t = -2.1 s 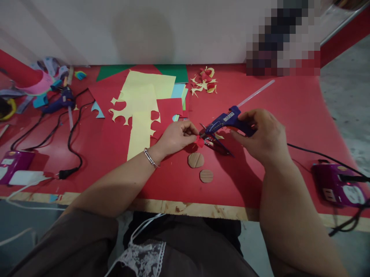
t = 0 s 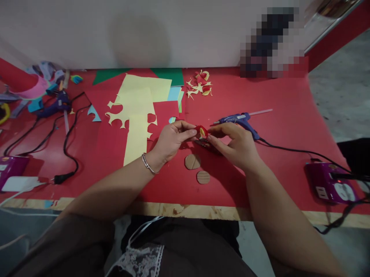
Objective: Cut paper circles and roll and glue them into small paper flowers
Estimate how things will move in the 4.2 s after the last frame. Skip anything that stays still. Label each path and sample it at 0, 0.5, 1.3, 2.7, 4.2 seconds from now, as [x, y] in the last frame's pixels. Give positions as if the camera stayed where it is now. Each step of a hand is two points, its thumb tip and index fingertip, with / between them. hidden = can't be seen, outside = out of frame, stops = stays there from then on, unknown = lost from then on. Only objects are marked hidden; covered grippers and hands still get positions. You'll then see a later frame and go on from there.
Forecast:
red and yellow paper flower: [201, 132] [200, 132] [201, 130] [200, 132] [185, 143]
left hand: [199, 132]/[193, 129] [199, 132]/[192, 132] [202, 130]/[196, 129] [201, 131]/[194, 132] [177, 118]/[179, 119]
right hand: [209, 135]/[208, 135] [206, 135]/[205, 137] [204, 136]/[205, 139] [206, 134]/[205, 138] [209, 148]/[215, 147]

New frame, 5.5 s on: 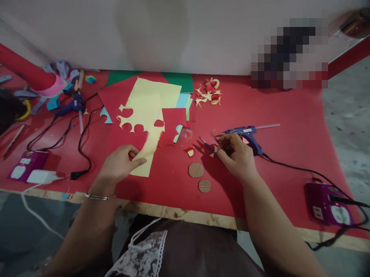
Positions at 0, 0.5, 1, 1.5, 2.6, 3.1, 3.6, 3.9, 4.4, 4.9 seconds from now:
small metal thread snips: [218, 142] [218, 140] [218, 140] [209, 144] [208, 142] stops
wide yellow paper strip: [147, 152] [163, 130] [179, 139] [167, 140] [171, 144] [170, 146] [171, 146] [171, 148] stops
left hand: [146, 159]/[137, 156] [184, 137]/[181, 143] [199, 143]/[195, 152] [194, 134]/[196, 144] [196, 138]/[200, 148] [196, 140]/[201, 149] [197, 141]/[201, 150] [198, 142]/[202, 152] [199, 143]/[202, 152] [200, 144]/[203, 155]
right hand: [216, 149]/[219, 144] [211, 146]/[211, 146] [212, 146]/[213, 154] [210, 145]/[207, 157] [210, 143]/[203, 156] [210, 143]/[205, 156] [211, 142]/[208, 156] [211, 141]/[208, 156] [212, 141]/[211, 158] [212, 141]/[212, 159]

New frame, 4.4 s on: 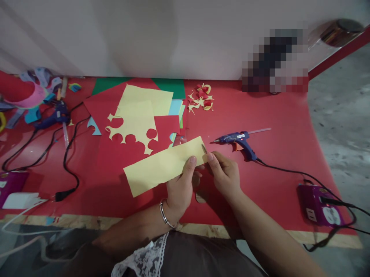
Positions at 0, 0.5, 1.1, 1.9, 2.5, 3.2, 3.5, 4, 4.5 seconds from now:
small metal thread snips: [205, 150] [205, 150] [205, 149] [206, 150] [227, 144] [215, 153] [213, 153] [209, 154] [232, 148]
wide yellow paper strip: [165, 166] [166, 167] [167, 169] [168, 173] [121, 161] [133, 145] stops
left hand: [194, 155]/[198, 163] [196, 156]/[199, 165] [196, 159]/[198, 165] [197, 162]/[198, 166] [157, 145]/[158, 152] [171, 151]/[174, 153] [194, 158]/[191, 157] [190, 160]/[190, 157] [202, 170]/[204, 171]
right hand: [207, 154]/[207, 169] [208, 153]/[208, 170] [209, 152]/[212, 170] [209, 153]/[213, 170] [225, 147]/[225, 159] [214, 157]/[219, 154] [213, 157]/[219, 156] [209, 159]/[209, 155] [224, 147]/[223, 149]

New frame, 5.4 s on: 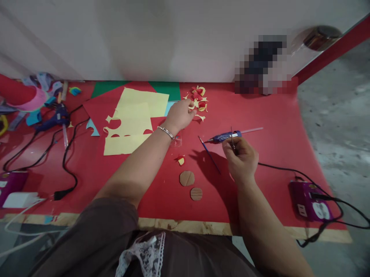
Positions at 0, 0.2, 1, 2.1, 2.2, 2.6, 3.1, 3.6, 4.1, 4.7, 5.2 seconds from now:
small metal thread snips: [233, 142] [227, 145] [201, 167] [210, 150] [211, 150] [211, 152] [202, 158] [199, 156] [199, 155] stops
thin yellow paper sliver: hidden hidden [196, 147] [200, 157] [200, 157] [199, 161] [196, 157] [193, 150] stops
right hand: [225, 143]/[224, 145] [220, 147]/[218, 147] [198, 168]/[193, 163] [200, 157]/[198, 157] [200, 157]/[199, 159] [200, 157]/[202, 161] [200, 155]/[200, 160] [196, 158]/[199, 164] [196, 157]/[200, 165] [195, 158]/[200, 165] [195, 158]/[201, 167]

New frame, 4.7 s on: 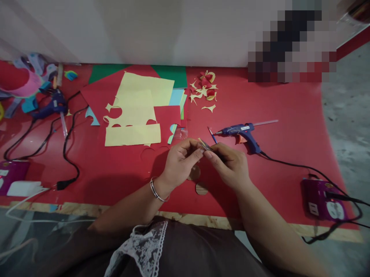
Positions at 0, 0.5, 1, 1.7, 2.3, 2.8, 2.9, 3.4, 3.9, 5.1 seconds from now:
thin yellow paper sliver: [202, 142] [201, 143] hidden hidden [204, 143] [197, 144] [193, 142] [195, 147] [199, 146] [205, 145]
left hand: [208, 148]/[203, 151] [209, 149]/[202, 151] [207, 149]/[202, 154] [208, 150]/[204, 153] [211, 149]/[205, 153] [199, 144]/[196, 149] [196, 142]/[191, 147] [198, 145]/[190, 151] [204, 150]/[195, 156] [206, 154]/[205, 150]
right hand: [204, 151]/[208, 159] [204, 151]/[209, 162] [205, 151]/[209, 163] [206, 150]/[210, 162] [207, 149]/[210, 161] [207, 147]/[214, 156] [204, 150]/[214, 156] [207, 155]/[204, 148] [206, 160]/[199, 159] [206, 153]/[208, 156]

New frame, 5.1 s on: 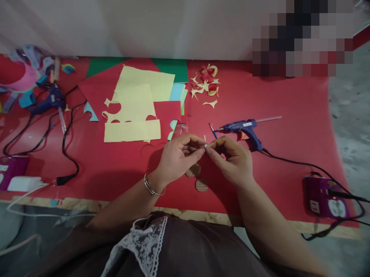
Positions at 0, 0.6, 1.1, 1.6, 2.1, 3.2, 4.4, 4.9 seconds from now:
left hand: [206, 151]/[205, 146] [204, 147]/[198, 140] [205, 153]/[200, 142] [208, 147]/[199, 145] [204, 149]/[197, 143] [204, 153]/[204, 155] [202, 154]/[199, 150] [203, 154]/[200, 150]

